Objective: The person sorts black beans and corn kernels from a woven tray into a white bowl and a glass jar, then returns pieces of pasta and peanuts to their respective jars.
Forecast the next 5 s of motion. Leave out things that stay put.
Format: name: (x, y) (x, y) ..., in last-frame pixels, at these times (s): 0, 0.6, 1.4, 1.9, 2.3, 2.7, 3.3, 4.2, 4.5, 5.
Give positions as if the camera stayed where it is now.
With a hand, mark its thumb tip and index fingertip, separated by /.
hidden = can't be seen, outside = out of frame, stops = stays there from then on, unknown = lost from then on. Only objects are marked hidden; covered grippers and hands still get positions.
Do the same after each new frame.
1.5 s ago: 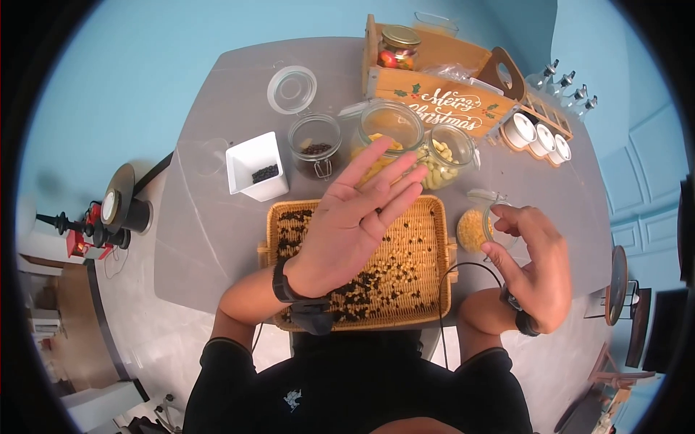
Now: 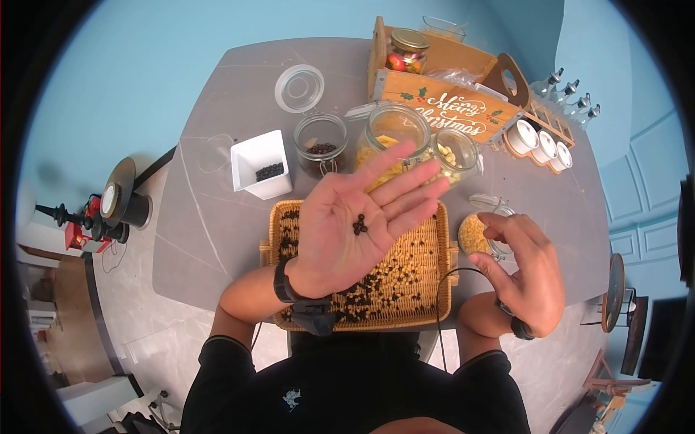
left hand: (355, 174)/(409, 144) (371, 178)/(358, 226) (200, 84)/(218, 101) (202, 88)/(218, 111) (187, 134)/(193, 193) (198, 122)/(206, 169) (174, 130)/(193, 171) (164, 143)/(177, 185) (164, 143)/(173, 188) (152, 149)/(150, 198)
right hand: (477, 256)/(488, 220) (471, 258)/(483, 221) (470, 262)/(485, 224) (451, 283)/(456, 234) (370, 316)/(349, 298) (350, 289)/(336, 276) (347, 279)/(345, 277) (326, 293)/(327, 294) (325, 296)/(321, 294) (305, 241)/(298, 249)

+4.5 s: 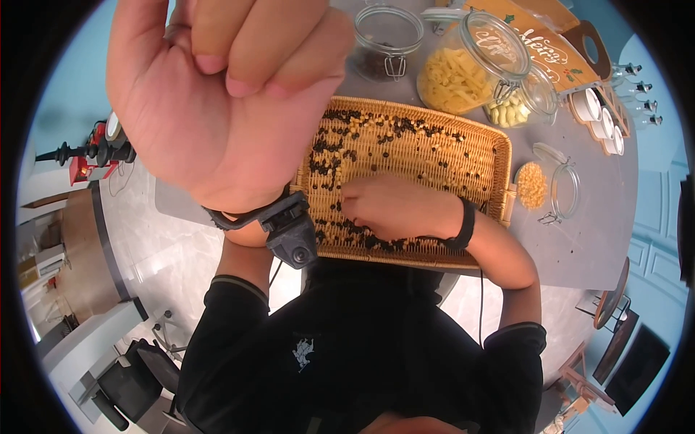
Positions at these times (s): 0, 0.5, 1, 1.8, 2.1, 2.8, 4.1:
right hand: (364, 219)/(359, 216) (357, 148)/(347, 157) (381, 112)/(363, 135) (367, 163)/(362, 157) (362, 167)/(359, 156) (358, 168)/(364, 163) (359, 145)/(383, 162)

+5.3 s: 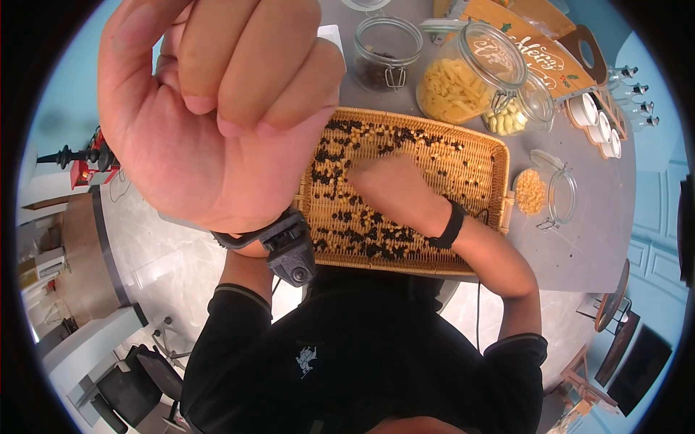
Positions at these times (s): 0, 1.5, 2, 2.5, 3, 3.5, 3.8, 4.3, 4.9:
right hand: (367, 185)/(367, 186) (354, 181)/(360, 184) (388, 118)/(385, 136) (409, 131)/(404, 130) (406, 144)/(406, 148) (399, 152)/(402, 149) (389, 163)/(386, 157) (389, 160)/(397, 154) (382, 159)/(383, 159)

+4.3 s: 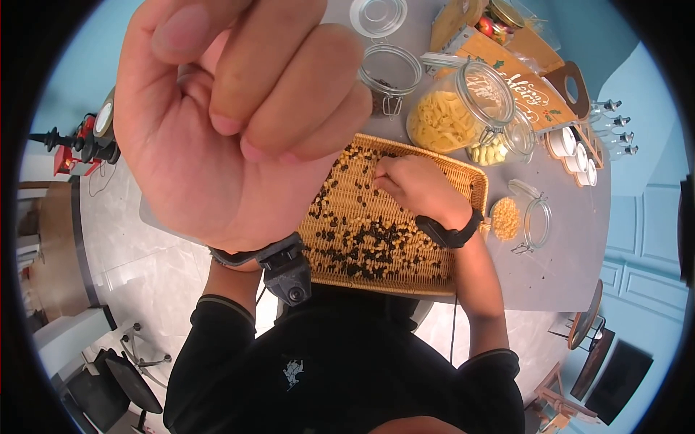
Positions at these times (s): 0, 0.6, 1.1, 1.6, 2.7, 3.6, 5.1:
left hand: outside/(152, 77) outside/(160, 67) outside/(160, 70) outside/(159, 78) outside/(167, 78) outside/(164, 89) outside/(149, 91)
right hand: (377, 184)/(384, 179) (371, 183)/(372, 183) (360, 193)/(361, 192) (365, 200)/(369, 197) (375, 228)/(369, 223) (372, 235)/(381, 229) (355, 182)/(358, 202)

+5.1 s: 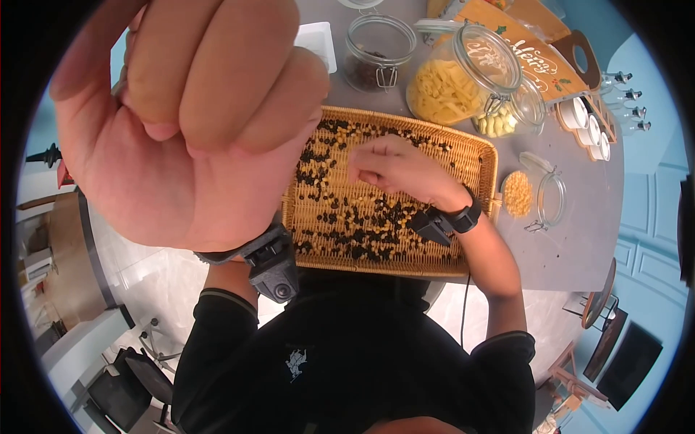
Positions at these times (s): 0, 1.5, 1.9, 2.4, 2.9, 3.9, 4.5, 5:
right hand: (351, 161)/(356, 182) (373, 208)/(374, 205) (387, 217)/(381, 217) (376, 166)/(374, 169) (395, 160)/(397, 175) (419, 228)/(425, 225) (420, 229)/(426, 223) (430, 206)/(430, 195)

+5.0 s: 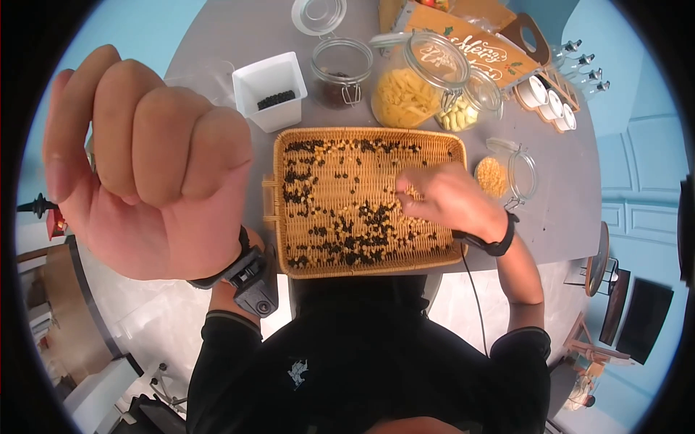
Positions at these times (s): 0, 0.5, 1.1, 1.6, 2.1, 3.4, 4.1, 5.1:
handful of black beans and corn kernels: hidden hidden hidden hidden hidden (418, 202) (396, 208) (398, 195)
right hand: (408, 201)/(407, 191) (342, 46)/(352, 41) (348, 42)/(328, 34) (410, 256)/(348, 201) (350, 261)/(319, 239) (444, 153)/(436, 158) (425, 182)/(421, 166) (428, 183)/(429, 174)

